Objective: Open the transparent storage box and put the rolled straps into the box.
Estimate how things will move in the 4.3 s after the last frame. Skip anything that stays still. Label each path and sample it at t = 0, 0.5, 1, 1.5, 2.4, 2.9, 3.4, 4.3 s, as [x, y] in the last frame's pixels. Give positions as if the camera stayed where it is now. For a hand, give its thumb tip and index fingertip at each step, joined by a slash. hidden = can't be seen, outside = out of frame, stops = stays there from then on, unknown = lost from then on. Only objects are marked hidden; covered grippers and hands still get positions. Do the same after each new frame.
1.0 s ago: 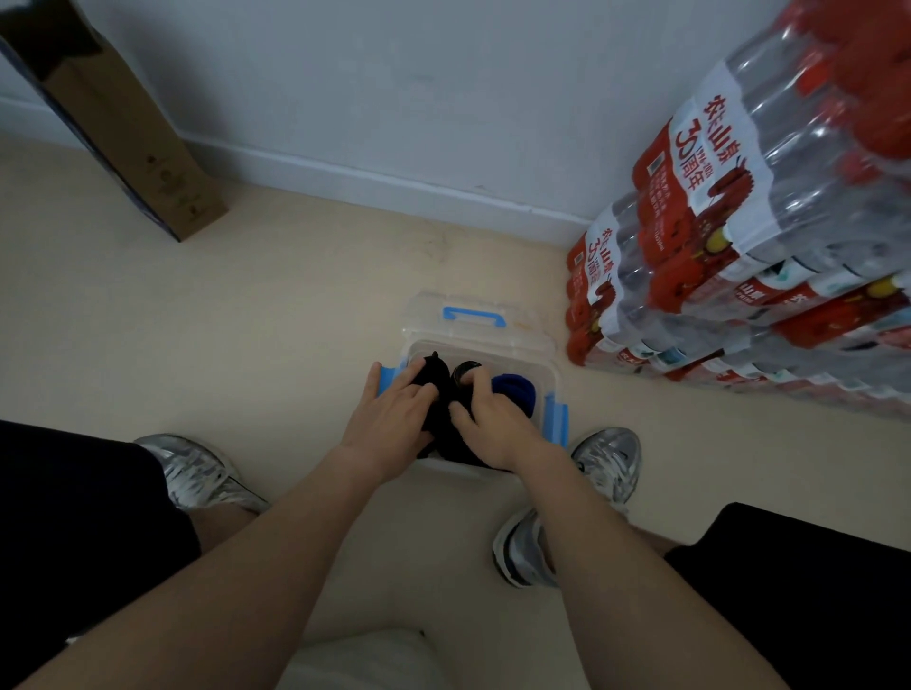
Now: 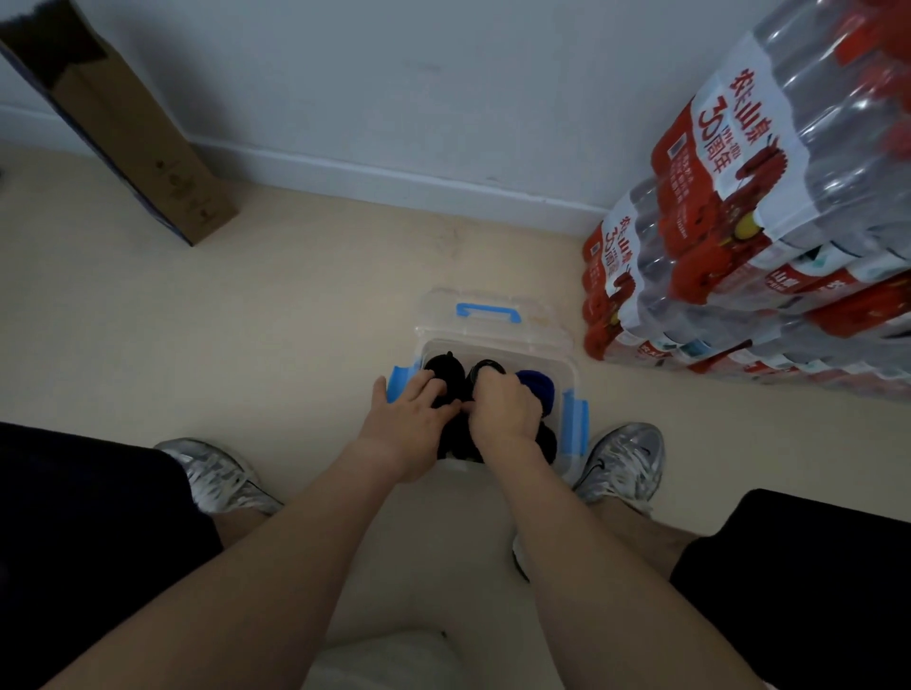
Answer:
transparent storage box with blue latches: [491, 410] [491, 410] [491, 410] [486, 416] [485, 416] [485, 418] [484, 414] [427, 231]
transparent box lid with blue handle: [490, 316] [491, 325] [492, 374] [495, 399] [493, 407] [492, 407] [491, 404] [427, 204]
left hand: [435, 434]/[458, 395] [436, 412]/[457, 403] [428, 363]/[403, 341] [412, 403]/[394, 399] [428, 408]/[397, 406] [430, 406]/[401, 392] [426, 393]/[400, 411] [399, 294]/[396, 246]
right hand: [476, 397]/[484, 392] [526, 366]/[515, 320] [524, 417]/[511, 397] [552, 419]/[601, 411] [553, 427]/[581, 446] [551, 417]/[591, 423] [554, 415]/[574, 429] [482, 283]/[486, 229]

